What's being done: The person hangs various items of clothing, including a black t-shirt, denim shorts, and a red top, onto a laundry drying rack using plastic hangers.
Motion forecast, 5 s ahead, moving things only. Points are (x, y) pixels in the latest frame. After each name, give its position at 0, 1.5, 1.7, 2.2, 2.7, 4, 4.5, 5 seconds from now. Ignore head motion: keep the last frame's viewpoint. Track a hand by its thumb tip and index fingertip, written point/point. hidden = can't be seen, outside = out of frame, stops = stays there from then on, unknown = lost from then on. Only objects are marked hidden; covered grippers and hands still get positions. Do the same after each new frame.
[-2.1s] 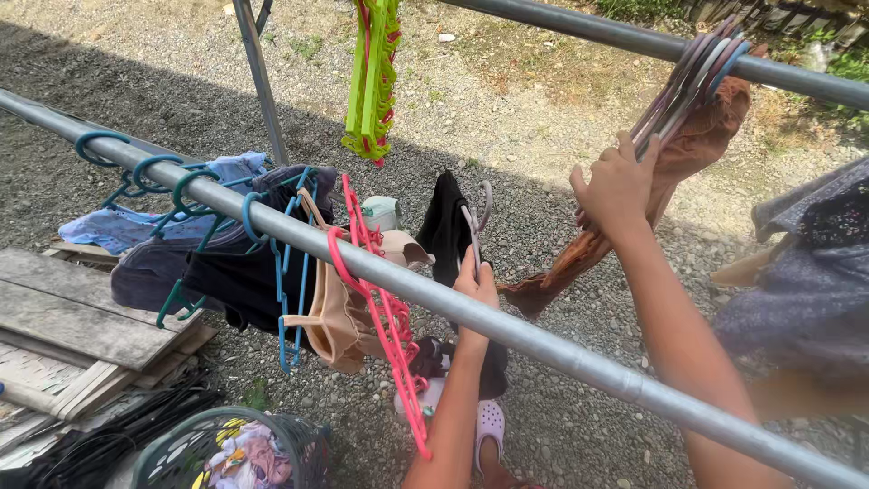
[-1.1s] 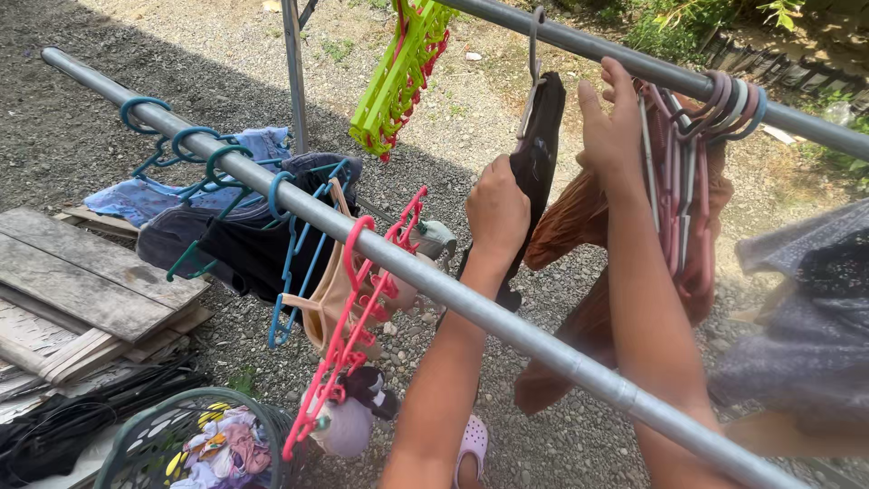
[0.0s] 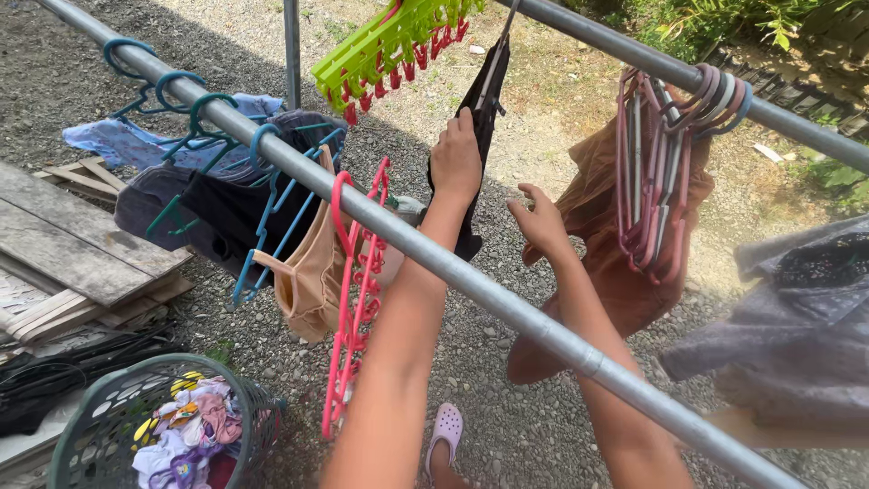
black t-shirt: (482, 136) hidden hidden hidden hidden hidden (420, 273) (420, 273)
blue denim shorts: hidden (266, 434) (266, 434) (287, 419) (292, 411) (194, 453) outside (483, 415)
left hand: (466, 141)/(462, 113) outside outside outside outside (136, 395)/(154, 368) (358, 438)/(352, 409) (417, 369)/(408, 350)
right hand: (510, 203)/(522, 186) (281, 464)/(274, 449) (292, 451)/(288, 438) (295, 434)/(303, 423) (291, 417)/(306, 409) (251, 408)/(250, 386) (435, 485)/(449, 429) (570, 428)/(567, 407)

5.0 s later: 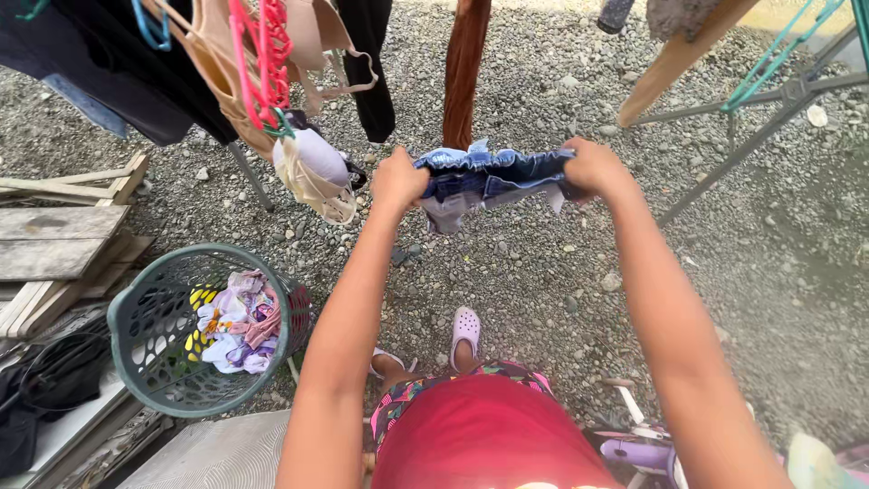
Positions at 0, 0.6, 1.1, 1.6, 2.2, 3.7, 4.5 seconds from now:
blue denim shorts: (492, 179) (511, 247) (513, 238) (560, 217) (513, 229) (419, 210) (400, 225)
green plastic hanger: hidden hidden hidden hidden hidden (447, 189) (411, 209)
left hand: (417, 166)/(401, 153) (447, 225)/(456, 218) (467, 195)/(459, 182) (545, 160)/(530, 153) (505, 185)/(500, 164) (388, 160)/(371, 147) (347, 166)/(342, 153)
right hand: (571, 165)/(563, 153) (573, 249)/(566, 253) (557, 236)/(571, 241) (811, 105)/(846, 100) outside (471, 216)/(470, 210) (453, 240)/(459, 234)

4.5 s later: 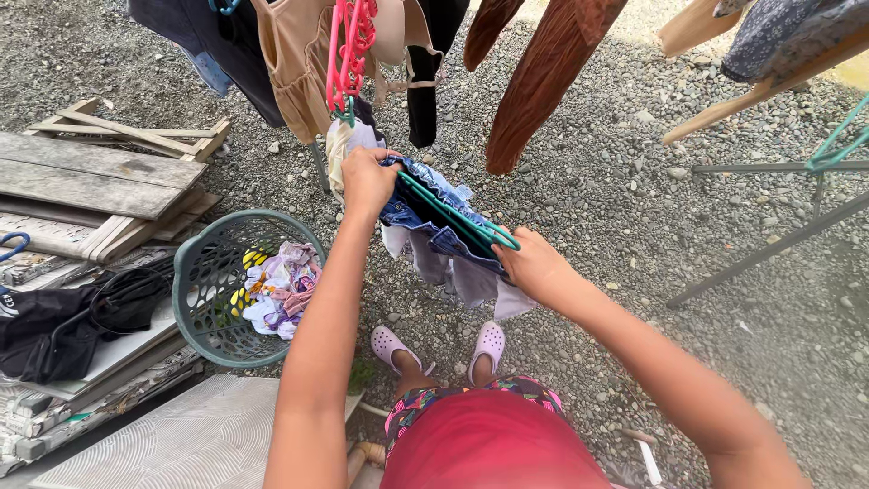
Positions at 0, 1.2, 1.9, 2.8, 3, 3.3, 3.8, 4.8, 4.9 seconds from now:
blue denim shorts: (441, 228) (473, 219) (484, 235) (472, 239) (475, 240) (489, 231) (482, 225) (515, 205) (513, 208)
green plastic hanger: (455, 215) (482, 222) (495, 205) (492, 215) (487, 209) (491, 201) (483, 191) (516, 190) (520, 196)
left hand: (400, 165)/(397, 152) (440, 176)/(440, 152) (471, 208)/(474, 195) (484, 202)/(469, 188) (474, 183)/(448, 183) (473, 173)/(469, 164) (462, 171)/(457, 153) (515, 163)/(506, 150) (512, 170)/(507, 163)
right hand: (491, 251)/(498, 246) (511, 241)/(514, 230) (502, 217)/(524, 217) (498, 228)/(525, 231) (494, 226)/(521, 233) (496, 215)/(526, 229) (500, 193)/(514, 179) (546, 173)/(555, 148) (561, 169)/(559, 151)

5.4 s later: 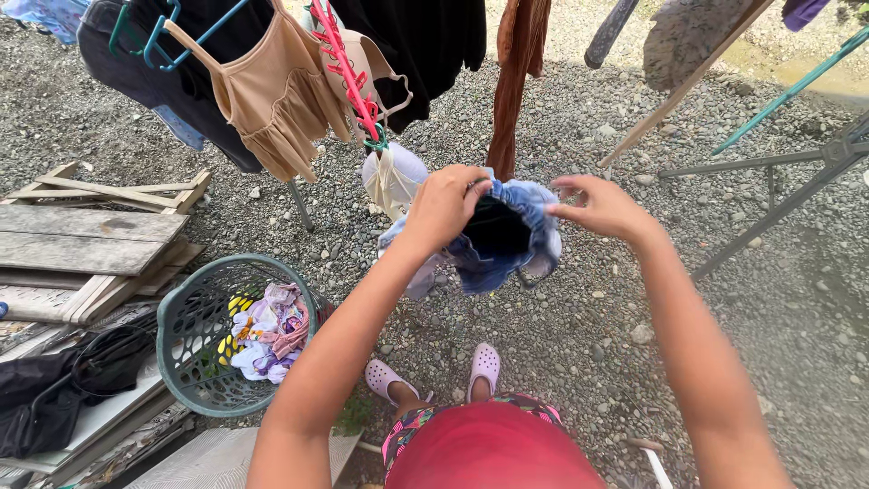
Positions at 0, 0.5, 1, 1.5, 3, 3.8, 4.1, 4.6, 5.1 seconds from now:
blue denim shorts: (500, 234) (516, 218) (621, 102) (636, 137) stops
green plastic hanger: (510, 195) (525, 180) (661, 6) (635, 124) stops
pink garment: (288, 336) (288, 336) (288, 336) (288, 336) (288, 336) (334, 367) (313, 348) (313, 385) (295, 356)
left hand: (489, 186)/(488, 178) (510, 144)/(508, 116) (540, 168)/(537, 146) (463, 203)/(456, 185) (294, 394)/(291, 388) (342, 384)/(339, 381) (323, 388)/(328, 387) (303, 376)/(304, 358) (285, 390)/(300, 383)
right hand: (548, 220)/(554, 176) (550, 207)/(546, 197) (644, 74)/(657, 64) (529, 228)/(532, 211) (259, 394)/(262, 398) (326, 349)/(330, 344) (322, 359)/(322, 355) (322, 369)/(324, 385) (281, 331)/(272, 332)

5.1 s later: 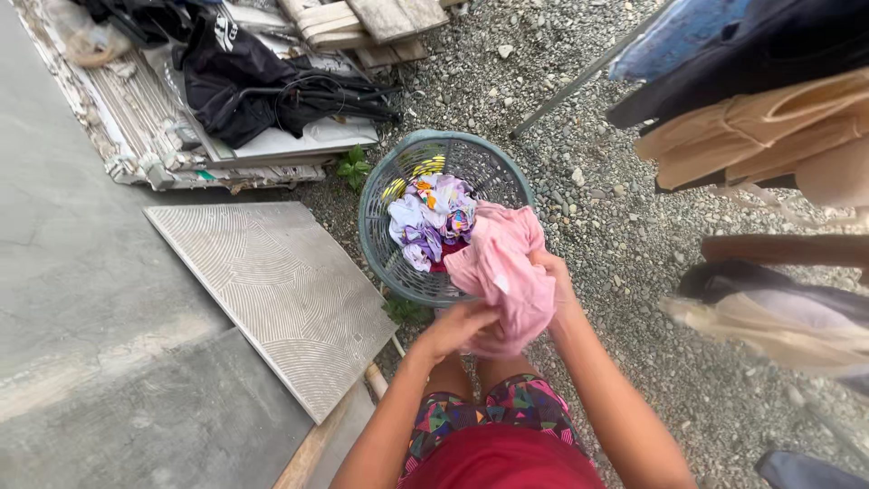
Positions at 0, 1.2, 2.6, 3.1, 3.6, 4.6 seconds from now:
pink garment: (505, 276) outside outside outside outside (843, 444)
left hand: (492, 312)/(499, 310) (833, 475)/outside outside outside outside (845, 353)/outside
right hand: (531, 253)/(508, 236) outside outside outside outside outside

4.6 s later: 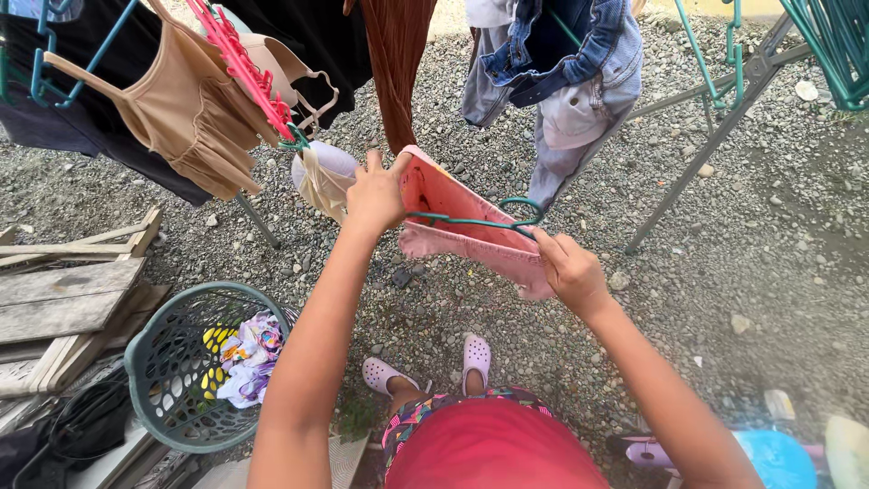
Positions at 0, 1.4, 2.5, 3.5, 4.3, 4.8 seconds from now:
blue denim shorts: (563, 75) (563, 75) (563, 75) (563, 75) (399, 53) (394, 25)
green plastic hanger: (562, 27) (562, 27) (562, 27) (562, 27) outside (388, 16)
pink garment: (462, 228) (480, 196) (483, 210) (439, 226) (434, 223) (477, 224)
green plastic hanger: (482, 223) (464, 152) (448, 144) (426, 139) (490, 141) (525, 142)
left hand: (392, 198)/(407, 154) (404, 176)/(416, 154) (384, 134)/(387, 124) (443, 176)/(436, 156) (476, 233)/(472, 205) (499, 189)/(502, 161)
right hand: (541, 247)/(532, 227) (583, 141)/(574, 131) (537, 180)/(537, 166) (537, 127)/(568, 87) (411, 89)/(430, 63) (395, 113)/(410, 73)

